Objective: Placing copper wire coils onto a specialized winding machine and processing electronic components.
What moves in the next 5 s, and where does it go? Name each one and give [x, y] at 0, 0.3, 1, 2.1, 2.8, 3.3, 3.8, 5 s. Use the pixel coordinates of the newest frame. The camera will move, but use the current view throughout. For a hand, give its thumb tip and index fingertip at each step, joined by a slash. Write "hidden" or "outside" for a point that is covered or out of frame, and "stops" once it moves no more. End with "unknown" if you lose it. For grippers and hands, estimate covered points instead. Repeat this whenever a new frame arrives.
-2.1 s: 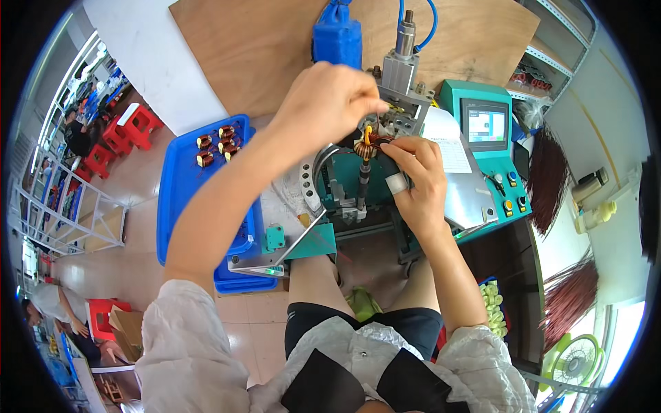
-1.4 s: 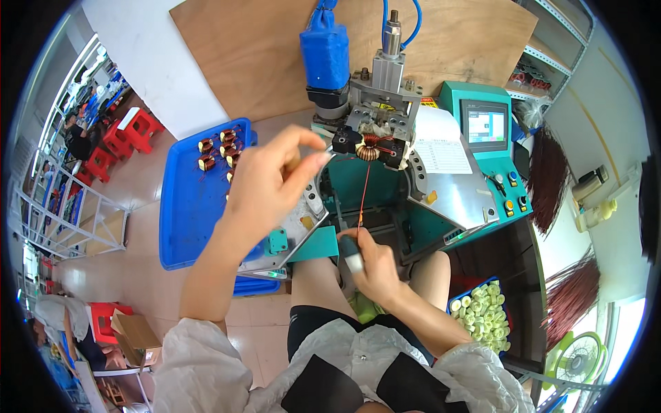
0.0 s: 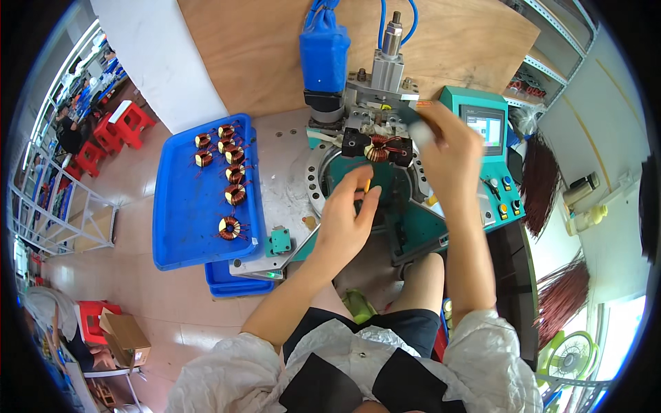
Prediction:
copper-wound toroidal coil: [378, 151] [378, 151] [378, 151] [378, 151] [378, 151] [378, 151] [378, 151] [389, 142]
copper wire strand: [389, 169] [377, 209] [378, 176] [376, 179] [400, 130] [371, 172] hidden hidden
left hand: [375, 187]/[369, 171] [382, 191]/[390, 186] [377, 189]/[380, 181] [366, 187]/[374, 187] [384, 162]/[368, 120] [362, 173]/[371, 127] [366, 162]/[368, 123] [387, 148]/[370, 129]
right hand: [422, 121]/[416, 116] [362, 255]/[361, 241] [381, 219]/[382, 202] [358, 245]/[356, 215] [428, 91]/[415, 77] [368, 203]/[358, 198] [396, 175]/[383, 155] [377, 171]/[368, 174]

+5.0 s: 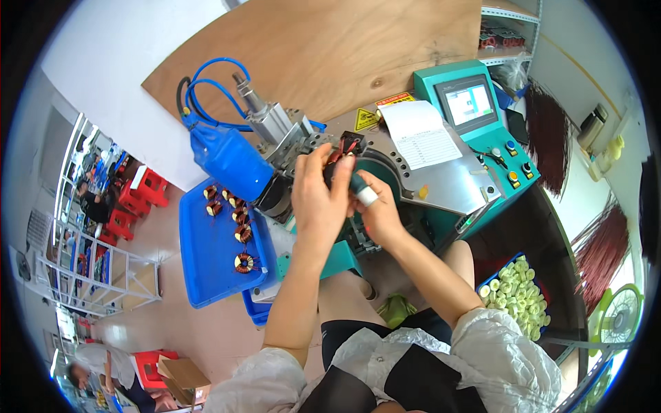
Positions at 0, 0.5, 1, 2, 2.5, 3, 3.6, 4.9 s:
copper-wound toroidal coil: [338, 158] [347, 158] [342, 160] [345, 166] [243, 220] [219, 236] hidden [224, 220]
left hand: [347, 161]/[330, 148] [353, 171]/[334, 152] [353, 171]/[329, 150] [352, 188]/[339, 157] [281, 229]/[243, 190] [224, 230]/[208, 211] [232, 237]/[231, 225] [391, 250]/[382, 215]
right hand: [353, 184]/[345, 189] [517, 161]/[523, 152] [514, 188]/[512, 173] [375, 178]/[365, 181] [344, 242]/[317, 217] [510, 235]/[504, 220] [519, 287]/[520, 277] [392, 226]/[388, 202]

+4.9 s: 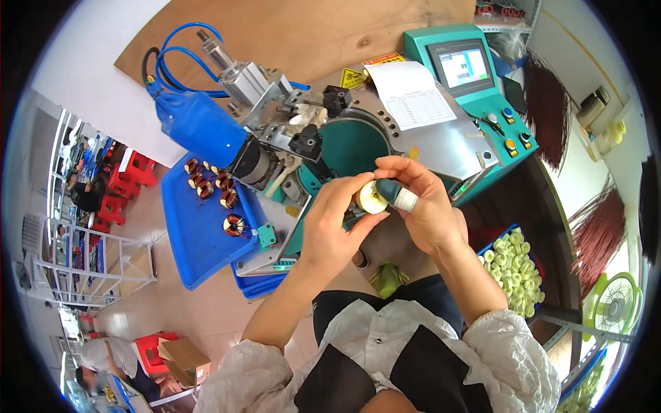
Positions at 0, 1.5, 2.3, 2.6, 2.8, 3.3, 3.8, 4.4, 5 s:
pale yellow ring core: [373, 197] [364, 146] [336, 126] [331, 123] [329, 123] [324, 122] [323, 119] [328, 120] [335, 120]
left hand: [381, 216]/[370, 177] [368, 158]/[357, 129] [350, 136]/[323, 116] [342, 130]/[322, 119] [337, 136]/[320, 118] [339, 129]/[318, 111] [338, 125]/[315, 108] [322, 117]/[296, 92] [412, 213]/[415, 194]
right hand: [382, 189]/[377, 163] [386, 149]/[366, 150] [347, 115]/[335, 128] [357, 119]/[343, 136] [355, 117]/[339, 133] [487, 133]/[477, 121] [523, 133]/[530, 136] [556, 223]/[552, 216] [493, 217]/[484, 218]

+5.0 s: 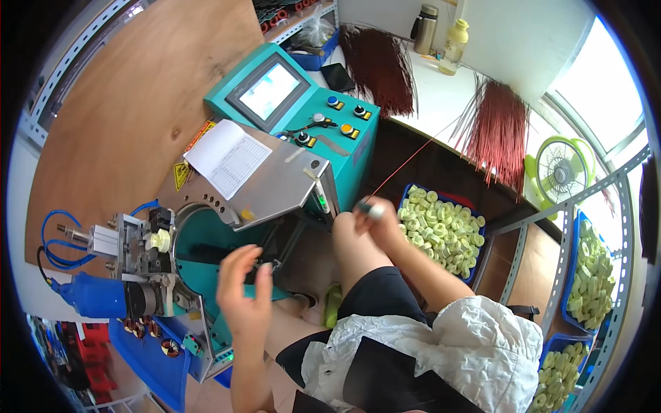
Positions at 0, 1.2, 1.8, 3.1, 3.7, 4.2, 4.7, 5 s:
copper wire strand: [415, 155] [118, 153] [154, 228] [178, 241] [217, 251] [162, 232] [150, 211] [163, 244]
left hand: [266, 268]/[257, 251] [159, 248]/[153, 242] [165, 249]/[162, 251] [179, 285]/[165, 277] [203, 257]/[215, 250] [200, 257]/[194, 250] [192, 270]/[191, 256] [198, 259]/[189, 251]
right hand: [365, 205]/[358, 211] [122, 201]/[118, 202] [146, 208]/[140, 203] [202, 247]/[179, 237] [257, 288]/[239, 279] [166, 223]/[154, 216] [147, 193]/[138, 183] [162, 213]/[145, 207]

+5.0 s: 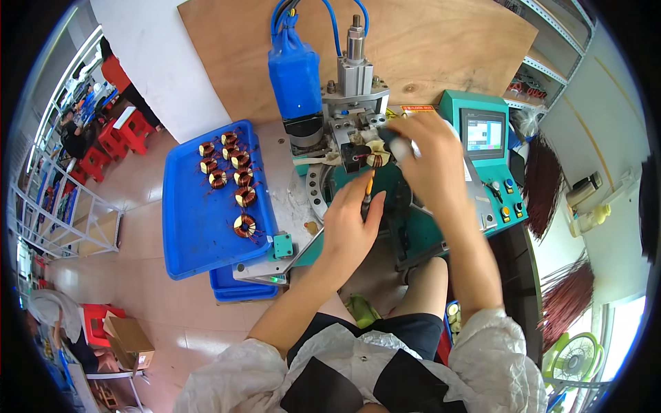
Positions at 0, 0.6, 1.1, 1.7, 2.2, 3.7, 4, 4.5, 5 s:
copper wire strand: [378, 158] [392, 126] [394, 193] [396, 186] [380, 160] [391, 158] stops
copper wire strand: hidden hidden hidden hidden hidden [547, 248] [508, 241] [459, 84] [407, 68]
left hand: [382, 196]/[377, 182] [393, 200]/[394, 192] [393, 194]/[401, 191] [391, 203]/[395, 194] [381, 189]/[379, 177] [403, 238]/[407, 238] [414, 252]/[420, 239] [377, 168]/[377, 161] [379, 142]/[380, 143]
right hand: [409, 141]/[401, 121] [404, 92]/[404, 98] [404, 231]/[404, 212] [423, 199]/[412, 172] [390, 121]/[381, 109] [533, 274]/[533, 268] [464, 257]/[465, 252] [414, 151]/[420, 113] [407, 112]/[396, 86]

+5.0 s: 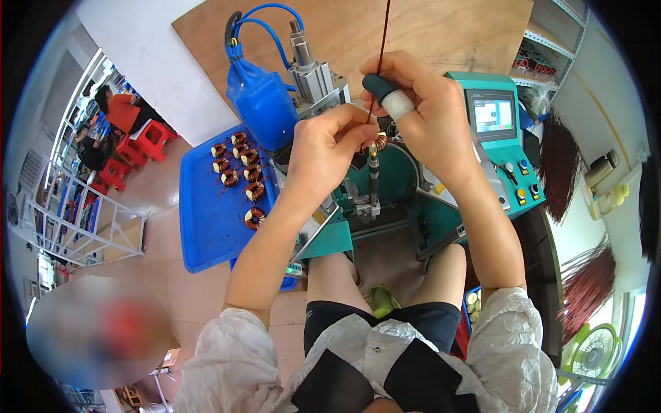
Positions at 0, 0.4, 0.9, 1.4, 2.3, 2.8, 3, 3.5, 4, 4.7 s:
copper wire strand: [382, 52] [242, 46] [328, 56] [315, 54] [394, 51] [424, 59] [439, 61] [452, 64] [369, 42] [350, 66]
left hand: [367, 128]/[369, 129] [354, 137]/[355, 135] [361, 136]/[356, 134] [357, 135]/[353, 135] [368, 134]/[363, 133] [363, 143]/[353, 141] [370, 142]/[359, 139] [368, 142]/[361, 139] [371, 140]/[362, 137] [362, 144]/[355, 141]
right hand: [384, 94]/[369, 70] [360, 124]/[333, 91] [369, 117]/[343, 86] [362, 102]/[337, 79] [392, 104]/[372, 86] [389, 110]/[373, 104] [397, 106]/[388, 98] [398, 121]/[386, 108] [389, 108]/[370, 94] [371, 114]/[353, 101]

